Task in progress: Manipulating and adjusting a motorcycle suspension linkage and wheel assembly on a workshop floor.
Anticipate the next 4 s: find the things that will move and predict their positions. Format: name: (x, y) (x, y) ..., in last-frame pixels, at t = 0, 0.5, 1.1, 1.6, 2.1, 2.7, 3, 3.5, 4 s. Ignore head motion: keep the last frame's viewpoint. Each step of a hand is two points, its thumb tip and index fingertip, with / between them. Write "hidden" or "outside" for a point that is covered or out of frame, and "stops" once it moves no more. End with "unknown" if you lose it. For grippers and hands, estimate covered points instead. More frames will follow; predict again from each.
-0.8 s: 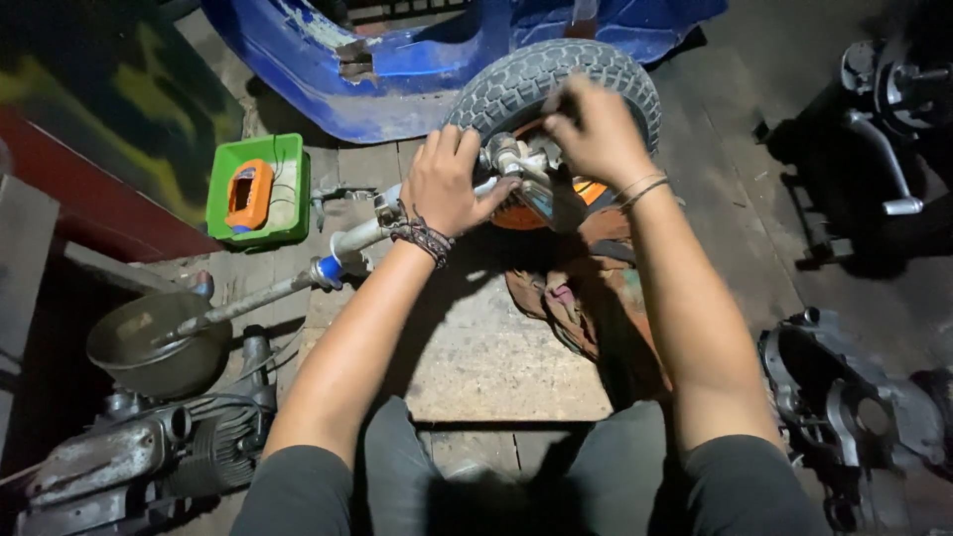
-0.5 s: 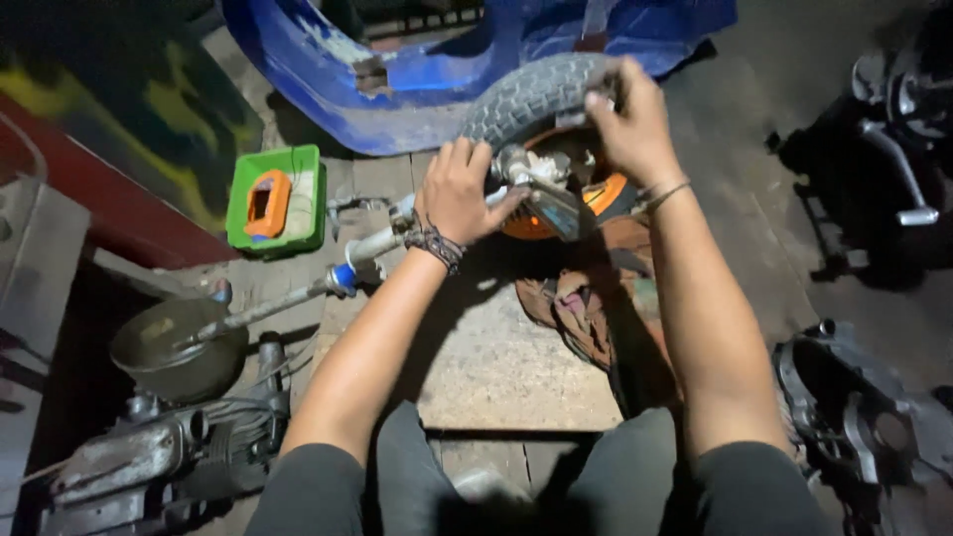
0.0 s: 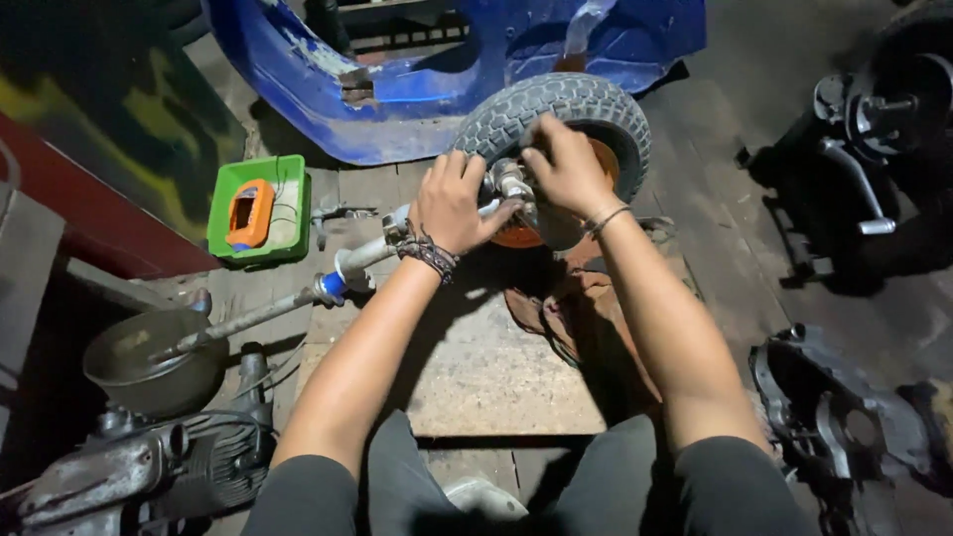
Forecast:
small metal tool: (530, 140) (576, 121) (561, 123) (542, 135) (524, 147) (529, 148) (532, 142) (558, 131) (559, 128)
right hand: (532, 150)/(530, 143) (570, 114)/(571, 108) (551, 144)/(549, 139) (542, 153)/(542, 145) (527, 162)/(527, 153) (537, 156)/(537, 145) (539, 155)/(538, 145) (556, 145)/(554, 138) (556, 144)/(555, 136)

